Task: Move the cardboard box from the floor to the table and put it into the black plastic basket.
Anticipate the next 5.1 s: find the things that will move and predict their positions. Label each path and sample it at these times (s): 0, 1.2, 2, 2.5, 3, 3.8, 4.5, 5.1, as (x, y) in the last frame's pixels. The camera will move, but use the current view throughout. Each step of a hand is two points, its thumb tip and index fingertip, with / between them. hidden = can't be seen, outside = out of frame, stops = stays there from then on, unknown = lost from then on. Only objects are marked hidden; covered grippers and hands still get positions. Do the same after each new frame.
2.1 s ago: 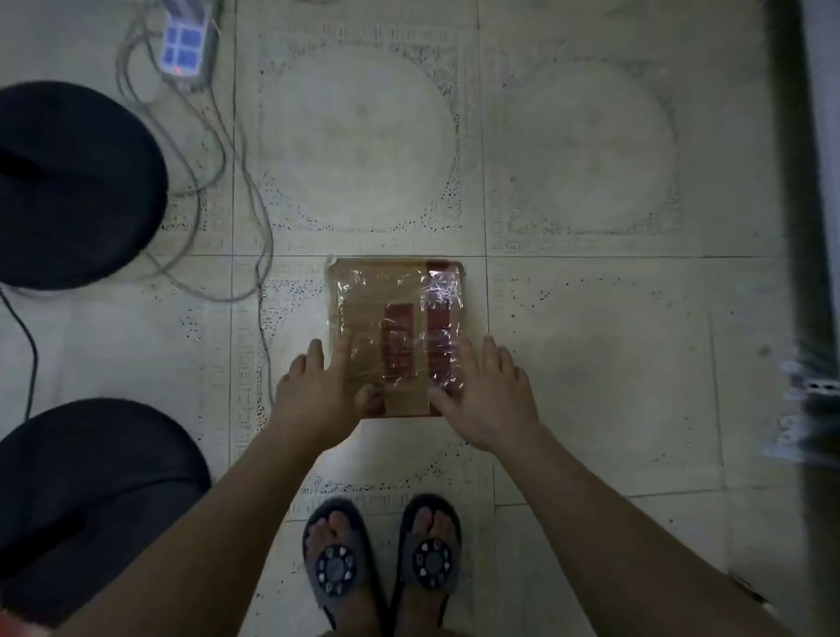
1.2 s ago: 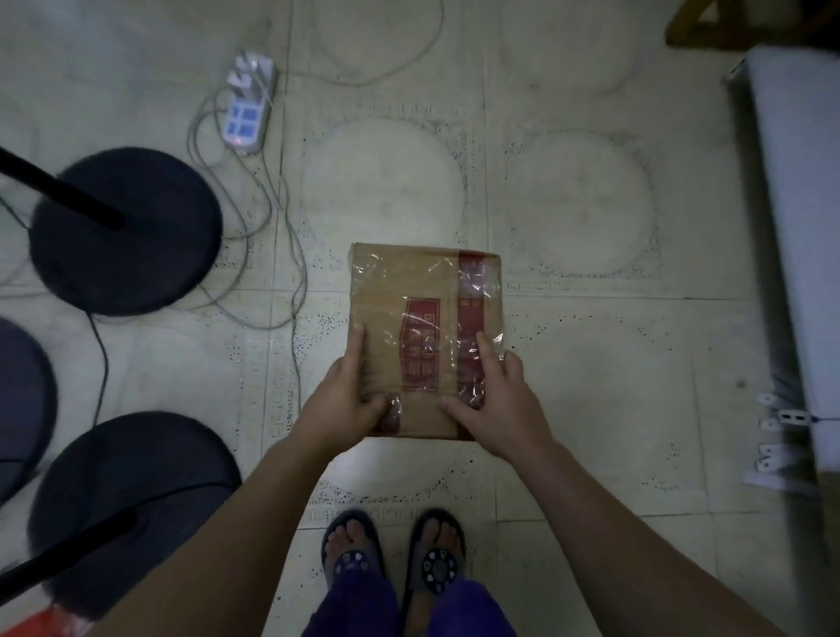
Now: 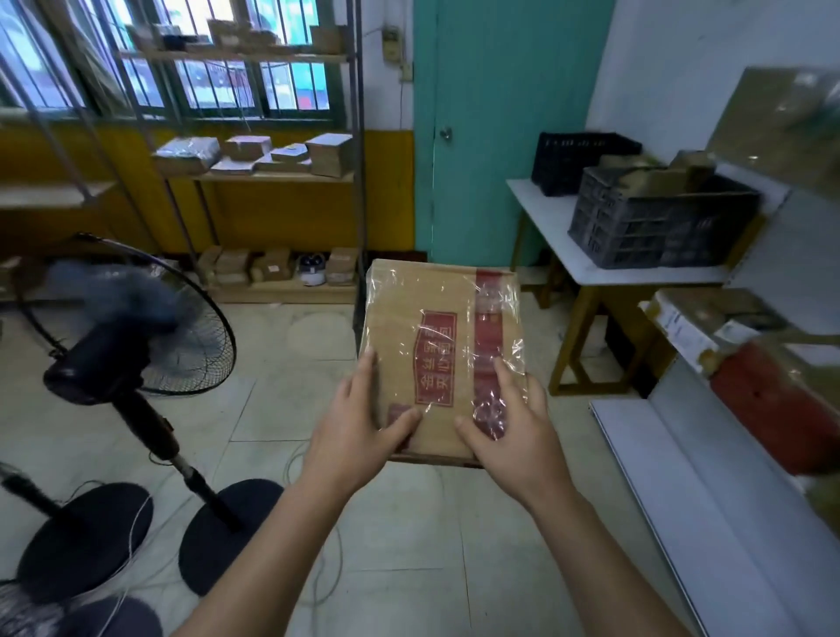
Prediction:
taped cardboard box with red print: (441, 360) (440, 223) (460, 178) (473, 155) (505, 146) (537, 145) (569, 173) (572, 188)
left hand: (420, 411)/(365, 343) (424, 240)/(396, 208) (448, 191)/(427, 168) (462, 164)/(446, 146) (495, 153)/(483, 136) (521, 152)/(521, 136) (551, 175)/(560, 164) (555, 188)/(567, 185)
right hand: (457, 422)/(500, 359) (445, 249)/(478, 219) (462, 196)/(486, 175) (474, 171)/(495, 153) (506, 161)/(526, 147) (531, 160)/(551, 151) (558, 181)/(578, 180) (560, 192)/(579, 193)

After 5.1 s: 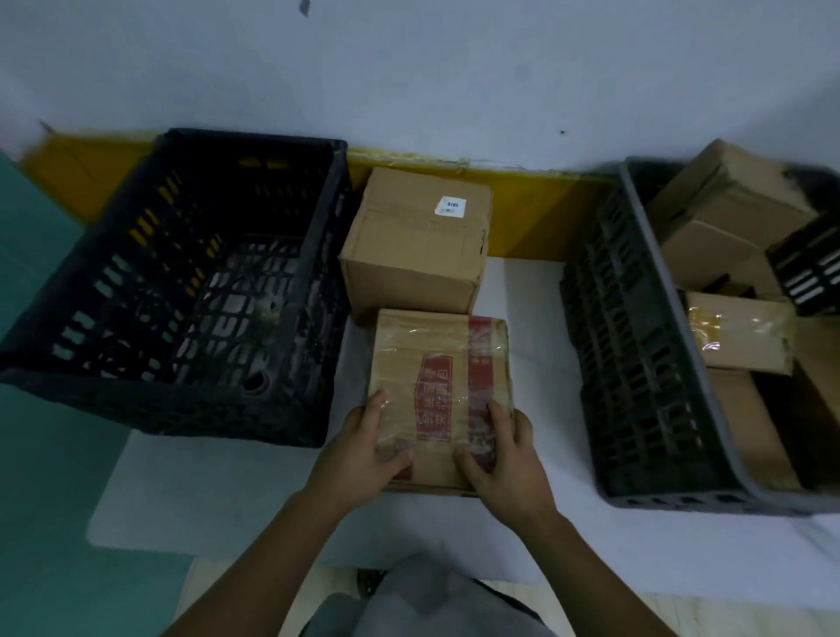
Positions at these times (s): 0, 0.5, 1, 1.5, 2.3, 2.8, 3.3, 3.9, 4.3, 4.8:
taped cardboard box with red print: (440, 398) (442, 406) (441, 402) (450, 397) (426, 391) (419, 391) (450, 408) (468, 400) (511, 380) (279, 293)
left hand: (415, 448)/(381, 387) (414, 455)/(387, 388) (426, 415)/(423, 403) (426, 432)/(406, 377) (421, 421)/(428, 371) (409, 430)/(388, 361) (410, 455)/(395, 393) (426, 457)/(410, 387) (448, 443)/(416, 360) (229, 392)/(130, 257)
right hand: (459, 450)/(492, 399) (460, 458)/(502, 404) (472, 450)/(461, 431) (471, 449)/(488, 403) (477, 441)/(467, 411) (445, 452)/(469, 414) (465, 459)/(508, 418) (491, 460)/(540, 405) (543, 456)/(620, 383) (334, 450)/(489, 284)

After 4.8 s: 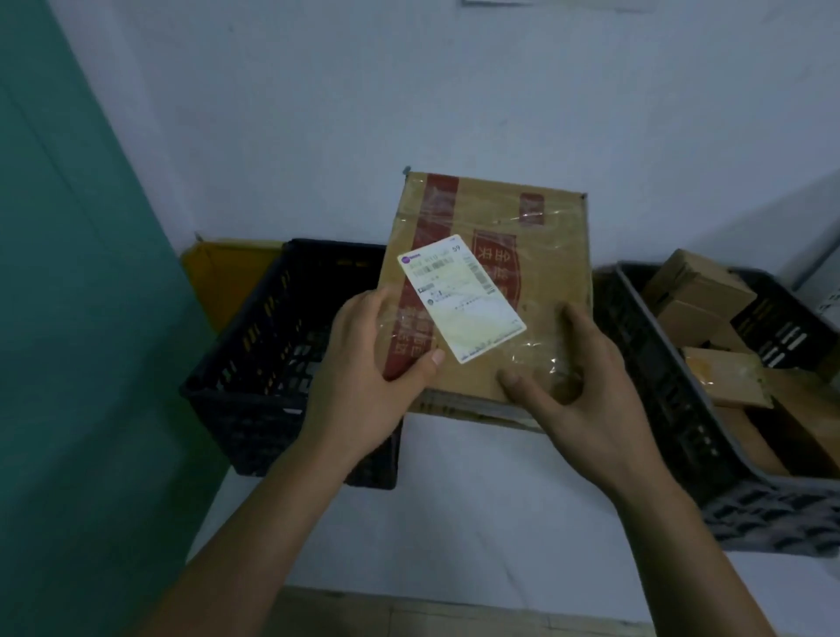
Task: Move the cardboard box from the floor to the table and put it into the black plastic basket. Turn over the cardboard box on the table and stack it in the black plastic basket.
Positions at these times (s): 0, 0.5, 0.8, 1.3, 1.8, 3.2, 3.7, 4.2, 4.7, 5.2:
taped cardboard box with red print: (486, 296) (349, 224) (329, 264) (334, 301) (332, 319) (342, 316) stops
plain cube-shaped cardboard box with white labels: (473, 317) (473, 317) (473, 317) (473, 317) (473, 317) (475, 323) (502, 346) (514, 337) (498, 342) (504, 358)
left hand: (439, 356)/(393, 286) (321, 276)/(278, 218) (308, 303)/(277, 256) (326, 348)/(306, 314) (328, 367)/(302, 328) (463, 341)/(439, 323) (477, 357)/(457, 333) (495, 359)/(479, 338) (484, 343)/(460, 324) (477, 368)/(466, 344)
right hand: (508, 379)/(572, 303) (359, 281)/(410, 226) (325, 312)/(368, 269) (321, 348)/(372, 316) (320, 368)/(368, 337) (498, 359)/(513, 333) (529, 370)/(547, 359) (542, 354)/(552, 338) (535, 364)/(547, 361) (521, 380)/(541, 368)

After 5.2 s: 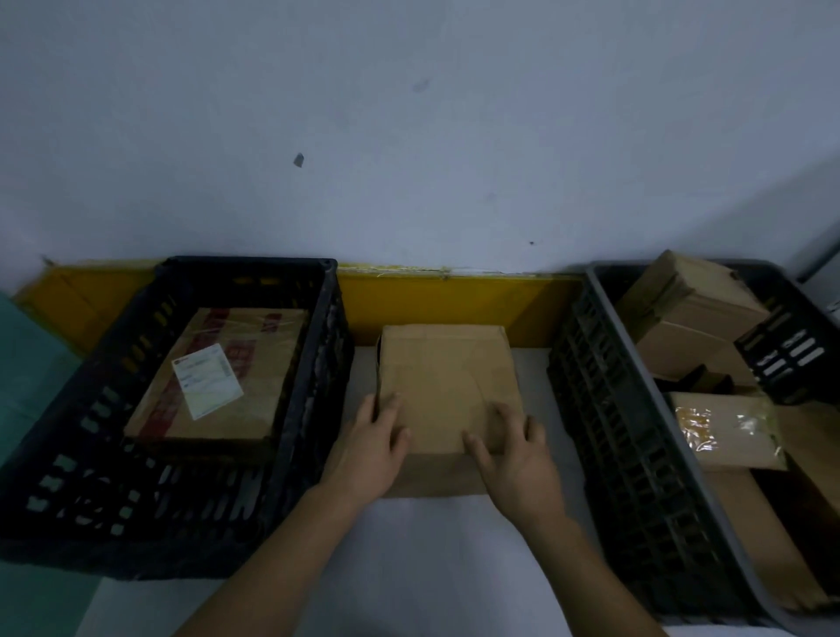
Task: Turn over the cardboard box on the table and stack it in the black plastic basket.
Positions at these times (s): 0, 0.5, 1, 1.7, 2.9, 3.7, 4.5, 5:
left hand: (409, 429)/(397, 391) (420, 435)/(405, 396) (458, 406)/(419, 376) (414, 433)/(399, 390) (471, 408)/(423, 370) (403, 426)/(389, 382) (437, 427)/(410, 390) (444, 404)/(403, 374)
right hand: (467, 438)/(495, 414) (480, 433)/(525, 395) (483, 425)/(482, 409) (486, 438)/(515, 408) (485, 419)/(478, 397) (483, 433)/(508, 407) (489, 421)/(521, 390) (491, 418)/(493, 399)

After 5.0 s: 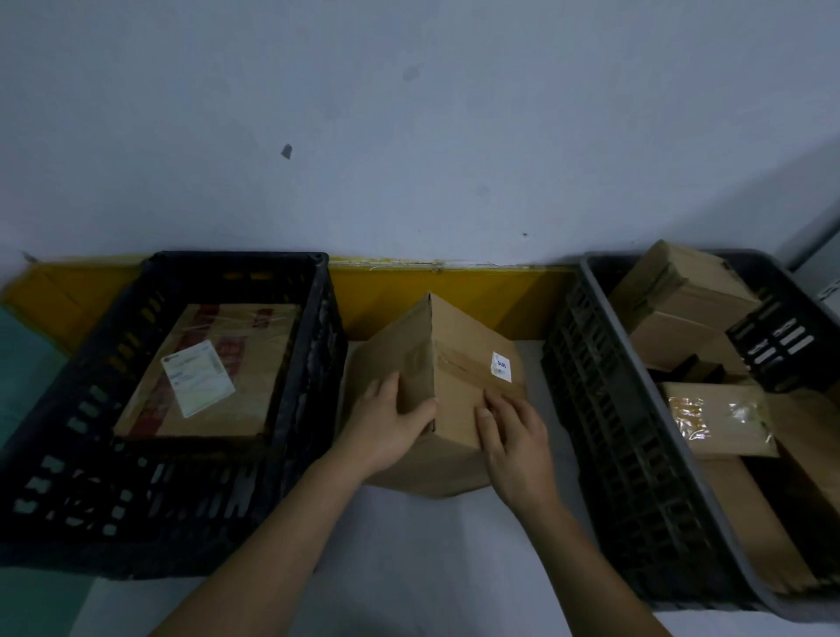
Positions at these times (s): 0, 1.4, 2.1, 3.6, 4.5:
plain cube-shaped cardboard box with white labels: (436, 394) (453, 404) (447, 405) (88, 276) (143, 299)
left hand: (439, 398)/(397, 368) (394, 426)/(372, 359) (400, 428)/(385, 382) (61, 310)/(33, 270) (140, 327)/(108, 263)
right hand: (486, 410)/(488, 392) (480, 442)/(540, 379) (502, 432)/(527, 390) (176, 336)/(224, 254) (190, 335)/(233, 264)

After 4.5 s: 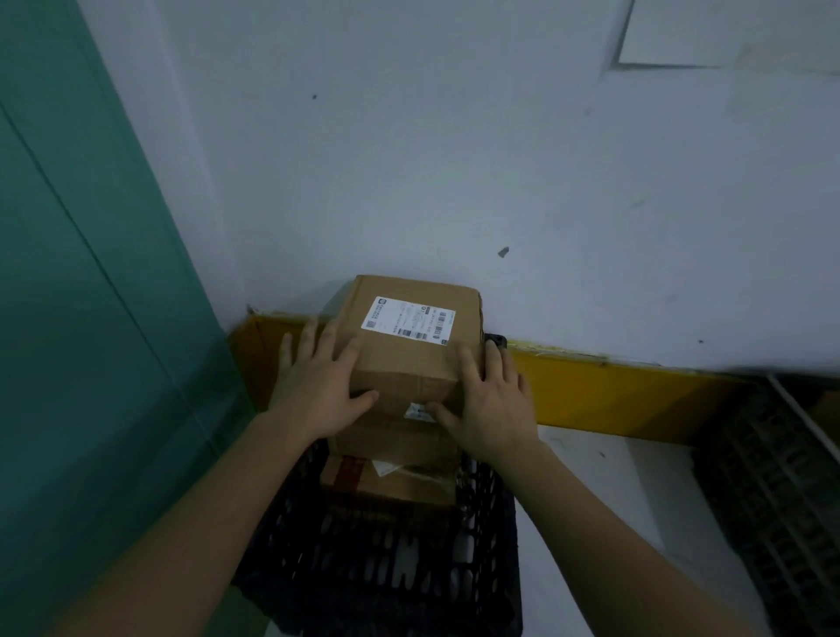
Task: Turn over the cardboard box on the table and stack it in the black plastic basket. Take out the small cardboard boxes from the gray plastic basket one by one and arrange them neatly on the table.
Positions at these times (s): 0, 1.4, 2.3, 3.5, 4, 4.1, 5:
plain cube-shaped cardboard box with white labels: (407, 368) hidden hidden (350, 358) stops
small flat cardboard box with white label: hidden outside outside (601, 450) (528, 464) (519, 460) (501, 459)
left hand: (383, 389)/(360, 330) outside outside (594, 462)/(557, 427) (517, 486)/(513, 457) (513, 500)/(498, 461) (627, 451)/(596, 414)
right hand: (426, 403)/(463, 343) outside outside (704, 470)/(706, 413) (638, 476)/(642, 439) (648, 464)/(655, 430) (789, 416)/(806, 382)

